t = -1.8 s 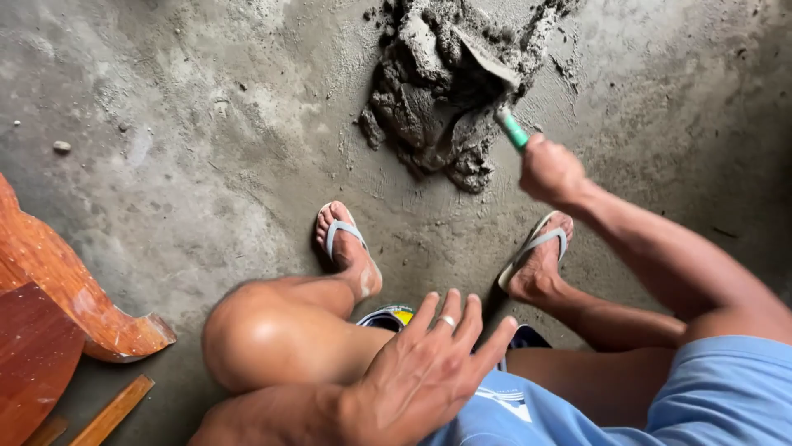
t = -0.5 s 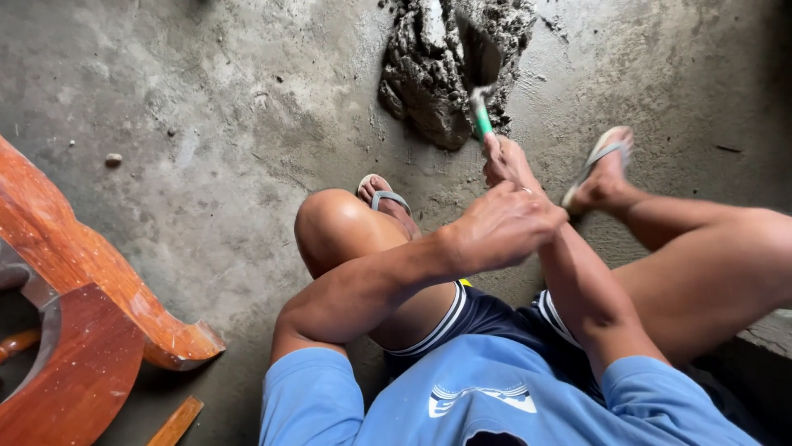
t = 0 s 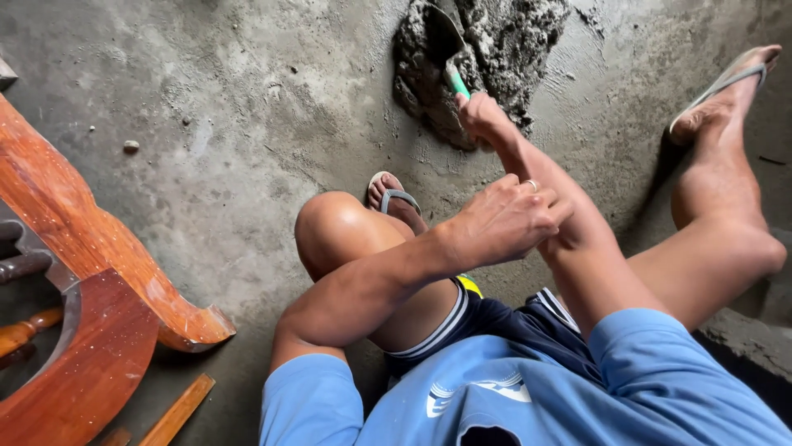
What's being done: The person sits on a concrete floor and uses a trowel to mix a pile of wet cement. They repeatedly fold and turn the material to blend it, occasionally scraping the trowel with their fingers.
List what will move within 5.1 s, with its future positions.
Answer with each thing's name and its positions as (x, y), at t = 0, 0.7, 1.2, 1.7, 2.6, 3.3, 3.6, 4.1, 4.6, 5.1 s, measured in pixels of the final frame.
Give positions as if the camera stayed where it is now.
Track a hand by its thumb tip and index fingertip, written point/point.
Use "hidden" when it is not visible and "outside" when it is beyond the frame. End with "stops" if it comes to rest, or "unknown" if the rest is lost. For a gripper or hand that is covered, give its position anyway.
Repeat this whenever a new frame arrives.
green-handled metal trowel: (452, 62) (463, 51) (488, 120) (548, 120) (584, 16) (502, 94) (547, 118) (592, 90) (497, 38) (535, 108)
left hand: (555, 229)/(551, 214) (550, 234)/(548, 222) (556, 233)/(553, 229) (566, 259)/(584, 249) (547, 196)/(568, 178) (564, 259)/(587, 234) (527, 250)/(555, 228) (528, 251)/(550, 227) (534, 242)/(554, 220) (543, 238)/(559, 219)
right hand: (446, 104)/(461, 120) (458, 101)/(465, 120) (491, 165)/(495, 188) (528, 185)/(539, 184) (608, 58)/(593, 65) (526, 142)/(523, 145) (546, 180)/(559, 176) (574, 134)/(585, 143) (520, 75)/(511, 92) (530, 171)/(545, 173)

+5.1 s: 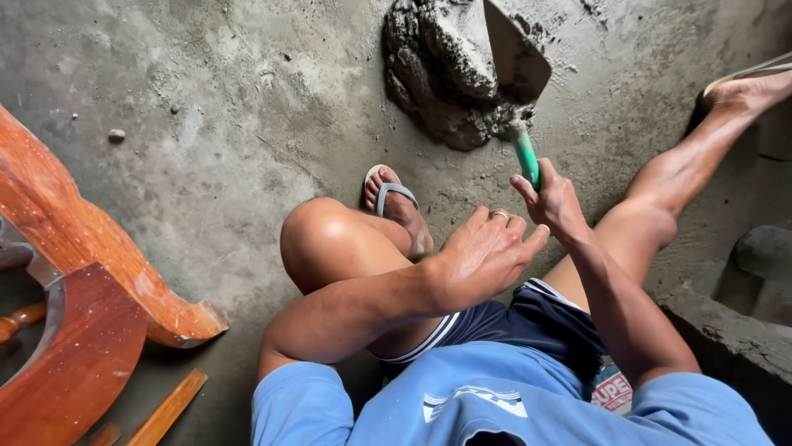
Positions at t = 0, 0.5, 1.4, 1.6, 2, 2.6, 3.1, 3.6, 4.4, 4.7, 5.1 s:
green-handled metal trowel: (520, 114) (519, 57) (494, 111) (473, 61) (505, 38) (484, 111) (452, 39) (521, 76) (460, 108) (477, 88) (487, 110)
left hand: (525, 250)/(541, 230) (516, 236)/(533, 216) (521, 238)/(535, 222) (520, 232)/(534, 213) (525, 225)/(544, 201) (529, 240)/(544, 223) (528, 232)/(539, 207) (526, 240)/(533, 232) (529, 233)/(544, 219) (527, 234)/(541, 220) (530, 250)/(547, 231)
right hand: (515, 178)/(530, 180) (521, 98)/(522, 123) (506, 156)/(516, 178) (481, 92)/(493, 112) (512, 56)/(506, 81) (496, 152)/(510, 172) (466, 60)/(470, 87) (540, 114)/(540, 141) (483, 129)/(488, 158) (492, 109)/(486, 142) (515, 145)/(541, 171)

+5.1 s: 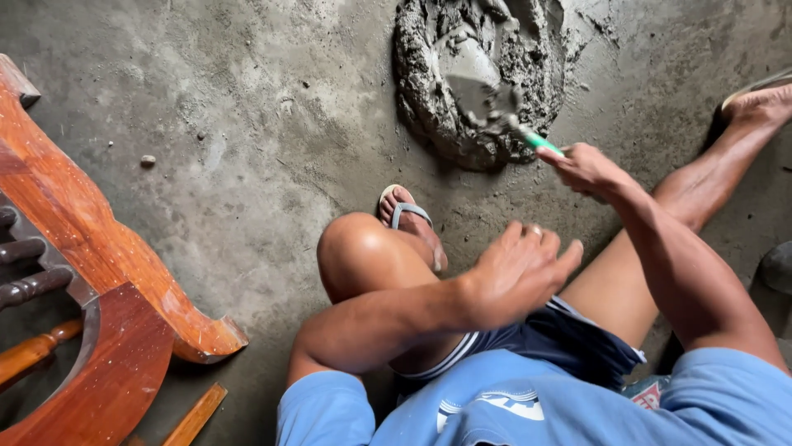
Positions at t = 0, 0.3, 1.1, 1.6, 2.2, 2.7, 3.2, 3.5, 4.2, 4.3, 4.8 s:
green-handled metal trowel: (507, 119) (575, 10) (480, 24) (504, 134) (520, 201) (516, 88) (483, 148) (526, 205) (450, 95) (445, 121) (602, 146)
left hand: (557, 266)/(575, 246) (548, 290)/(567, 260) (531, 258)/(542, 228) (539, 283)/(553, 261) (504, 275)/(516, 258) (523, 287)/(547, 263) (507, 271)/(533, 255) (509, 272)/(530, 253) (509, 252)/(537, 231) (510, 255)/(529, 240) (514, 272)/(541, 254)
right hand: (537, 154)/(565, 180) (591, 62)/(603, 59) (533, 29)/(540, 40) (551, 179)/(554, 170) (492, 251)/(495, 252) (492, 126)/(496, 129) (484, 213)/(492, 195) (496, 242)/(501, 249) (451, 139)/(448, 145) (451, 184)/(459, 164) (576, 178)/(580, 193)

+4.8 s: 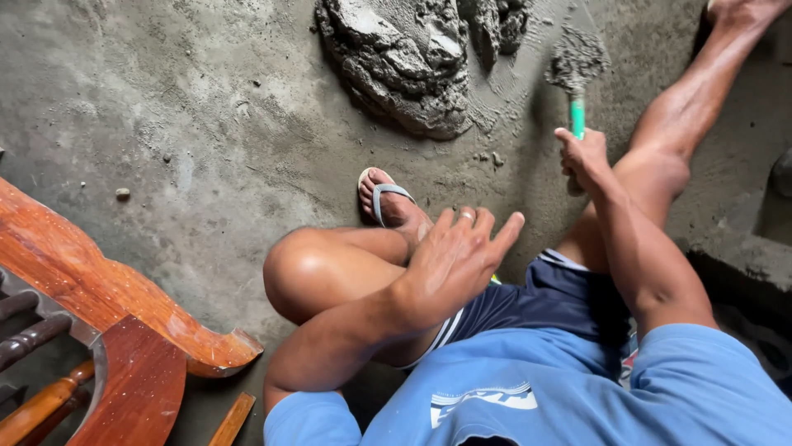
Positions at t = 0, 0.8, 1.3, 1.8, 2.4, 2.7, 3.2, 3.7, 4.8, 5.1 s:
green-handled metal trowel: (577, 89) (466, 37) (552, 110) (470, 14) (455, 114) (473, 58) (485, 92) (459, 103) (492, 105) (490, 104)
left hand: (491, 242)/(516, 218) (488, 264)/(513, 227) (487, 261)/(508, 228) (502, 273)/(522, 240) (484, 219)/(501, 200) (485, 214)/(503, 195) (488, 221)/(494, 213) (474, 213)/(485, 200) (474, 216)/(474, 212) (454, 138)/(457, 109)
right hand: (556, 129)/(563, 143) (506, 73)/(505, 83) (534, 165)/(544, 167) (484, 78)/(495, 76) (481, 179)/(483, 175) (460, 140)/(471, 136) (462, 157)/(475, 168) (454, 166)/(468, 174) (477, 166)/(488, 167) (489, 146)/(496, 153)

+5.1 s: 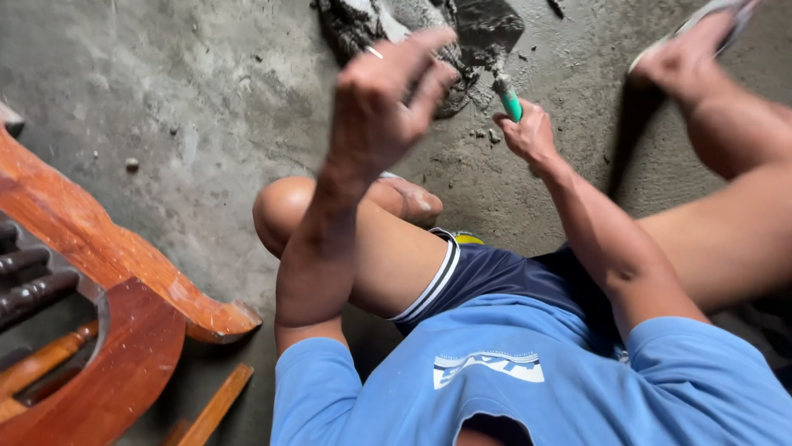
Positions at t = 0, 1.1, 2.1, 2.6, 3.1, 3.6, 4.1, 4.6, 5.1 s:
green-handled metal trowel: (497, 72) (460, 75) (388, 71) (442, 105) (317, 73) (398, 68) (383, 120) (362, 39) (447, 99)
left hand: (449, 68)/(451, 34) (379, 88)/(385, 81) (308, 102)/(315, 88) (270, 118)/(280, 104) (269, 130)/(279, 115) (276, 135)/(288, 121) (272, 150)/(282, 138) (275, 135)/(284, 123) (280, 159)/(290, 144)
right hand: (495, 116)/(502, 123) (453, 94)/(466, 109) (392, 112)/(401, 105) (431, 149)/(450, 149) (305, 106)/(319, 118) (390, 95)/(393, 113) (386, 158)/(403, 176) (343, 83)/(356, 90) (443, 138)/(453, 146)

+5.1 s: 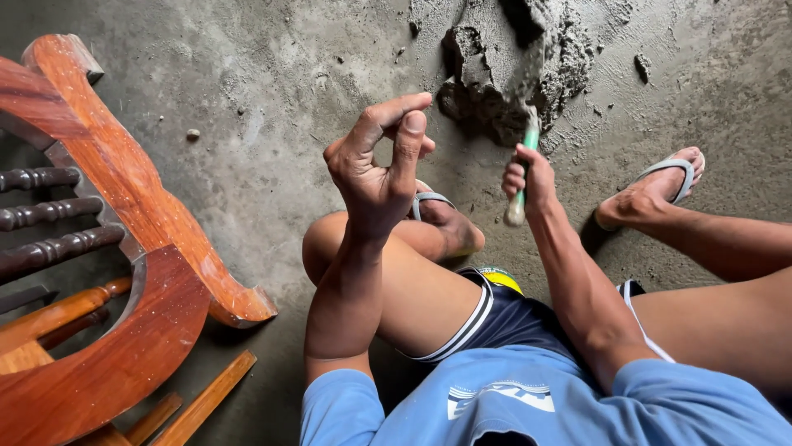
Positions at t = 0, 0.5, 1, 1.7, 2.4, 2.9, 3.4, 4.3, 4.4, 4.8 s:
green-handled metal trowel: (530, 109) (399, 127) (472, 31) (527, 121) (490, 134) (531, 100) (556, 119) (561, 124) (571, 75) (527, 10)
left hand: (413, 115)/(423, 103) (406, 103)/(418, 88) (401, 91)/(411, 78) (366, 203)/(367, 181) (300, 117)/(307, 96) (309, 141)/(325, 126) (338, 160)/(324, 139) (302, 215)/(284, 211) (296, 216)/(278, 211) (302, 215)/(291, 222)
right hand: (515, 147)/(524, 157) (416, 139)/(419, 144) (448, 48)/(451, 52) (516, 142)/(510, 164) (490, 181)/(504, 179) (553, 134)/(551, 142) (582, 148)/(609, 147) (581, 135)/(611, 155) (588, 98)/(621, 126) (541, 44)/(540, 59)

